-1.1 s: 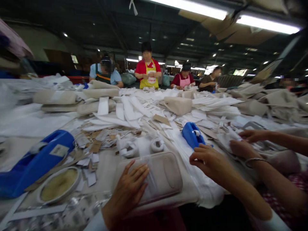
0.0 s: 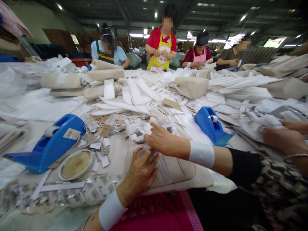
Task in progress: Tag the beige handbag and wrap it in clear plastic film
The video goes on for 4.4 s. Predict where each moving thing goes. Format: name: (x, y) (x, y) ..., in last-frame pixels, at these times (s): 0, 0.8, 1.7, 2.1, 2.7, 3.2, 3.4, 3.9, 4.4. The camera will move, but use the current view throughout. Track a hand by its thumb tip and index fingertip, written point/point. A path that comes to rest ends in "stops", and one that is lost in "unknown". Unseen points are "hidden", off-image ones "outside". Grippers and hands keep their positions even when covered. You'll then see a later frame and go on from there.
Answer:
left hand: (157, 166)/(162, 155) (157, 166)/(163, 156) (157, 166)/(163, 157) (157, 166)/(163, 156) (159, 170)/(160, 157) (159, 169)/(160, 158) (159, 169)/(159, 159) (159, 170)/(160, 160) (159, 170)/(160, 161)
right hand: (151, 141)/(151, 142) (166, 145)/(156, 141) (227, 125)/(225, 123) (242, 136)/(241, 134) unknown

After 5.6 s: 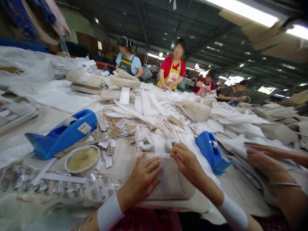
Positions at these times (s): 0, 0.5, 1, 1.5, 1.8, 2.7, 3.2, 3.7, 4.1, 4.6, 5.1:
left hand: (160, 179)/(165, 169) (156, 153)/(163, 151) (160, 149)/(162, 150) (157, 149)/(160, 150) (155, 149)/(160, 148) (160, 152)/(160, 153) (156, 149)/(161, 147) (162, 136)/(156, 133) (164, 146)/(158, 140) outside/(231, 221) unknown
right hand: (173, 153)/(170, 157) (172, 179)/(162, 165) (168, 179)/(161, 166) (169, 178)/(162, 165) (169, 178)/(162, 166) (168, 181)/(162, 167) (170, 180)/(162, 167) (174, 177)/(163, 165) (157, 163)/(159, 152) (261, 181)/(245, 167) (250, 213)/(236, 194)

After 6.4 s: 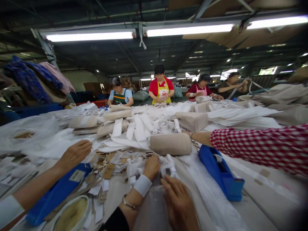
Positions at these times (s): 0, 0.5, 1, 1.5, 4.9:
beige handbag: (156, 209) (158, 226) (171, 226) (177, 214) hidden
left hand: (157, 160)/(157, 160) (148, 167)/(152, 167) (181, 184)/(181, 192) (178, 184)/(184, 190) (184, 191)/(178, 187)
right hand: (170, 196)/(162, 180) (180, 217)/(182, 192) outside/(186, 205) (188, 229)/(187, 190) (109, 139)/(108, 139)

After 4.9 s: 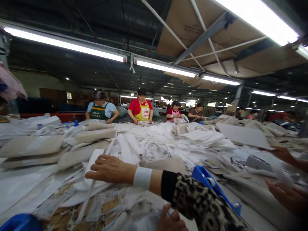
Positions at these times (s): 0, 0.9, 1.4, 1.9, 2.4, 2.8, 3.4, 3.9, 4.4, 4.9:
white foam strip: (95, 176) outside outside outside outside outside outside hidden hidden hidden
right hand: (95, 175)/(91, 176) outside/(200, 217) outside outside/(175, 213) outside outside outside outside outside outside/(193, 226)

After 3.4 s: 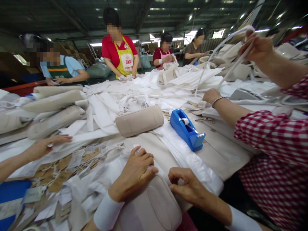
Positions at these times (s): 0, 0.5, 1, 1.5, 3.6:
beige handbag: (149, 207) (149, 208) (147, 208) (145, 214) outside
left hand: (159, 167)/(154, 171) (162, 168)/(154, 170) (161, 167)/(154, 169) (160, 167)/(153, 167) (77, 162)/(92, 145)
right hand: (173, 188)/(175, 188) (166, 183)/(167, 185) (163, 180)/(163, 186) (146, 185)/(158, 157) (90, 201)/(64, 206)

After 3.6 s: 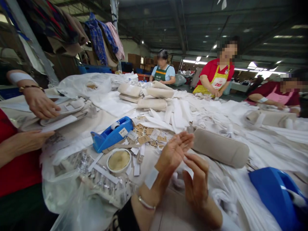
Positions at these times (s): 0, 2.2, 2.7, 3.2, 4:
beige handbag: (176, 212) hidden hidden hidden (156, 195)

